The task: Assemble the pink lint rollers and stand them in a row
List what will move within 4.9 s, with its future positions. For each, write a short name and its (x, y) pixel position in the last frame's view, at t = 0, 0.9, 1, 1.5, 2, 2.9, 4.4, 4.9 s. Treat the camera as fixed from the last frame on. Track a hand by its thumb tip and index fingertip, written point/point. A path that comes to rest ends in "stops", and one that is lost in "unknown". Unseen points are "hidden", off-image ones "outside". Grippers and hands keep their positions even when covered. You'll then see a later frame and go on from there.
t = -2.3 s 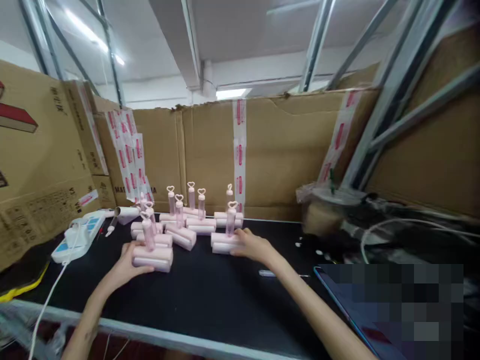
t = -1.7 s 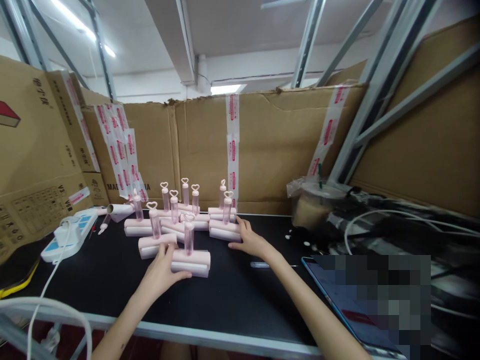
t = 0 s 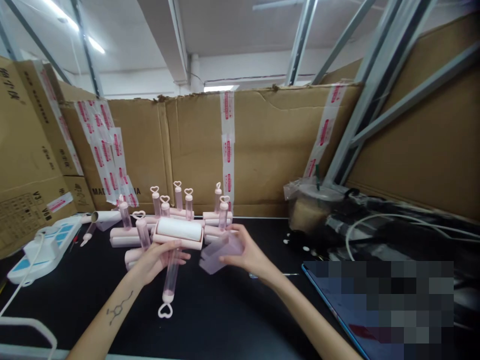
pink lint roller frame with heart handle: (177, 248) (205, 266) (206, 269) (201, 273) (195, 282) (204, 283) (236, 277) (236, 277)
white adhesive roll: (180, 230) (194, 253) (194, 256) (190, 270) (183, 284) (187, 287) (195, 248) (196, 251)
thin metal tool with clear handle: (277, 275) (253, 228) (248, 229) (237, 243) (214, 276) hidden (261, 241) hidden
left hand: (180, 242)/(184, 242) (186, 249)/(195, 242) (186, 251)/(194, 243) (193, 264)/(197, 244) (189, 249)/(195, 252) (200, 259)/(193, 250) (201, 253)/(205, 236) (203, 257)/(206, 241)
right hand: (222, 258)/(227, 231) (262, 219)/(261, 220) (255, 224)/(253, 223) (240, 246)/(242, 241) (214, 277)/(205, 267) (217, 272)/(221, 260) (244, 231)/(232, 237) (214, 253)/(209, 240)

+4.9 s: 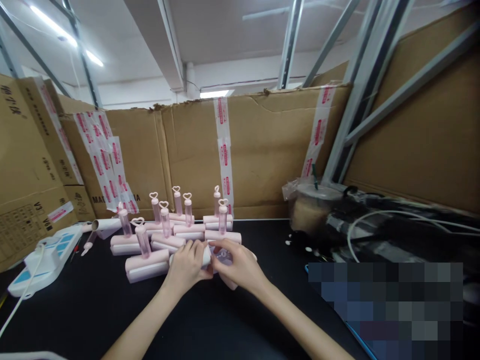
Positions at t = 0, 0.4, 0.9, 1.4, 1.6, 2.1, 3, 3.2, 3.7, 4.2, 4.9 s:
pink lint roller frame with heart handle: (232, 283) (232, 283) (232, 283) (232, 283) (232, 283) (232, 283) (232, 283) (251, 278) (260, 270) (207, 262) (227, 285)
white adhesive roll: (197, 256) (195, 258) (190, 240) (194, 241) (195, 241) (197, 244) (195, 243) (214, 252) (220, 261) (207, 257) (207, 257)
left hand: (204, 262)/(206, 245) (207, 263)/(208, 247) (182, 229)/(178, 221) (181, 232)/(179, 227) (181, 232)/(178, 227) (183, 235)/(180, 228) (192, 237)/(181, 224) (225, 251)/(221, 237) (217, 257)/(215, 250) (214, 263)/(212, 257) (212, 274)/(212, 272)
right hand: (215, 258)/(209, 244) (215, 262)/(209, 246) (215, 252)/(210, 240) (217, 247)/(211, 236) (217, 247)/(211, 236) (219, 252)/(214, 241) (231, 244)/(227, 244) (244, 266)/(256, 265) (265, 289)/(266, 283) (224, 262)/(220, 253) (217, 270)/(216, 262)

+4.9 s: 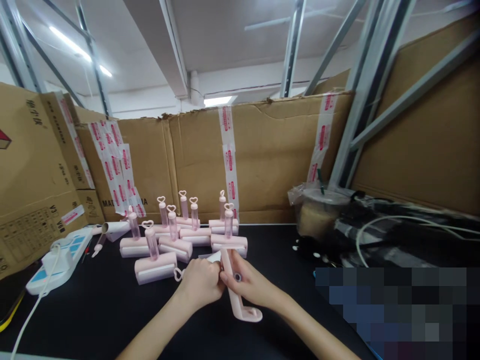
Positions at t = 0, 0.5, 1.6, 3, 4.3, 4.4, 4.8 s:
pink lint roller frame with heart handle: (235, 285) (226, 283) hidden (230, 269) (230, 275) (228, 270) (229, 271)
thin metal tool with clear handle: hidden hidden (303, 265) (274, 268) (259, 265) (257, 268) (255, 271)
left hand: (219, 277)/(219, 275) (216, 294)/(219, 296) unknown
right hand: (224, 273)/(223, 264) (221, 294)/(224, 289) (348, 233)/(312, 222) (263, 249)/(258, 268) (250, 250)/(242, 268) (250, 257)/(240, 269) (249, 264)/(246, 276)

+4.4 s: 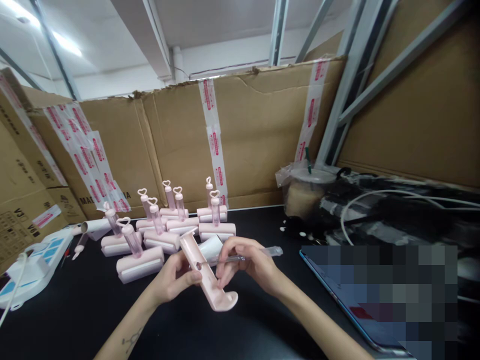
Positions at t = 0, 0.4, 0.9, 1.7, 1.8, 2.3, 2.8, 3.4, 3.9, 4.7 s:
pink lint roller frame with heart handle: (203, 271) (204, 274) (206, 275) (205, 277) (206, 277) (205, 278) (205, 278) (208, 267) (210, 277) (206, 249)
thin metal tool with clear handle: (242, 258) (241, 260) (241, 260) (239, 263) (238, 262) (236, 263) (235, 263) (246, 258) (248, 263) (237, 270)
left hand: (201, 275)/(202, 267) (203, 278)/(205, 269) (204, 279)/(205, 276) (203, 278)/(200, 278) (202, 278)/(199, 279) (202, 279)/(200, 283) (201, 275)/(197, 283) (201, 265)/(207, 274) (204, 269)/(211, 280) (208, 281)/(212, 266)
right hand: (234, 246)/(225, 260) (235, 253)/(230, 268) (234, 253)/(233, 266) (231, 254)/(232, 266) (230, 255)/(232, 266) (228, 255)/(231, 266) (227, 255)/(230, 266) (235, 250)/(237, 261) (237, 256)/(238, 269) (217, 267)/(229, 261)

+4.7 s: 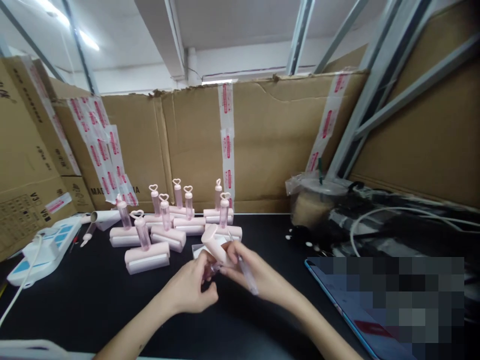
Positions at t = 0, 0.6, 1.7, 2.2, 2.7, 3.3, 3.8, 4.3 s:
pink lint roller frame with heart handle: (217, 248) (223, 273) (244, 269) (230, 225) stops
translucent purple roller cover: hidden (227, 290) (243, 280) (229, 234) stops
white adhesive roll: (199, 251) (209, 251) (232, 243) (228, 211) stops
thin metal tool with clear handle: (246, 272) (241, 267) hidden (311, 224) (294, 241) (272, 264) (230, 258) hidden
pink lint roller frame with heart handle: (223, 228) (223, 228) (239, 216) (284, 251) (238, 272) (235, 265) (215, 314) (201, 269)
pink lint roller with cover: (218, 213) (218, 213) (233, 199) (261, 225) (224, 255) (199, 248) stops
translucent purple roller cover: hidden (228, 238) (238, 227) (287, 276) (241, 296) (232, 249) (237, 314) (244, 245)
white adhesive roll: hidden hidden hidden (285, 270) (240, 290) (232, 249) (234, 313) (204, 250)
left hand: (215, 279)/(218, 266) (226, 297)/(231, 281) (243, 287)/(238, 261) (235, 233)/(231, 216) (208, 243)/(205, 233) (194, 255)/(223, 282) (210, 278)/(217, 302) (194, 255)/(204, 263)
right hand: (226, 267)/(238, 263) (230, 262)/(225, 261) (233, 193)/(235, 189) (271, 214)/(273, 206) (224, 240)/(224, 234) (228, 284)/(228, 284) (214, 271)/(228, 259) (245, 221)/(239, 217)

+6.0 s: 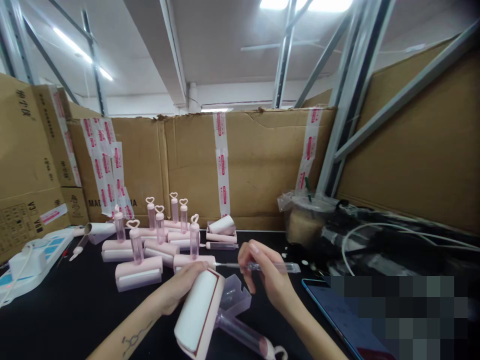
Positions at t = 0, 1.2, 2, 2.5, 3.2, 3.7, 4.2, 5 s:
thin metal tool with clear handle: (259, 266) (241, 307) (234, 316) (256, 262) (278, 264) (247, 271) (232, 271) (241, 265)
pink lint roller frame with heart handle: (214, 315) (200, 295) (203, 287) (204, 282) (260, 262) (261, 276) stops
white adhesive roll: (197, 309) (187, 299) (189, 291) (187, 286) (182, 274) (199, 271) (192, 273) (195, 248)
round pink end cap: hidden hidden hidden hidden hidden (211, 267) (211, 271) (219, 296)
left hand: (207, 262)/(213, 273) (200, 259)/(203, 263) (200, 253)/(197, 262) (190, 243)/(189, 249) (184, 241)/(184, 243) (210, 279)/(211, 258) (206, 276)/(212, 263) (182, 242)/(180, 228)
right hand: (249, 244)/(245, 266) (222, 291)/(221, 298) (214, 287)/(213, 293) (240, 260)/(225, 249) (257, 260)/(275, 278) (222, 262)/(216, 246) (215, 277)/(208, 259) (219, 260)/(214, 244)

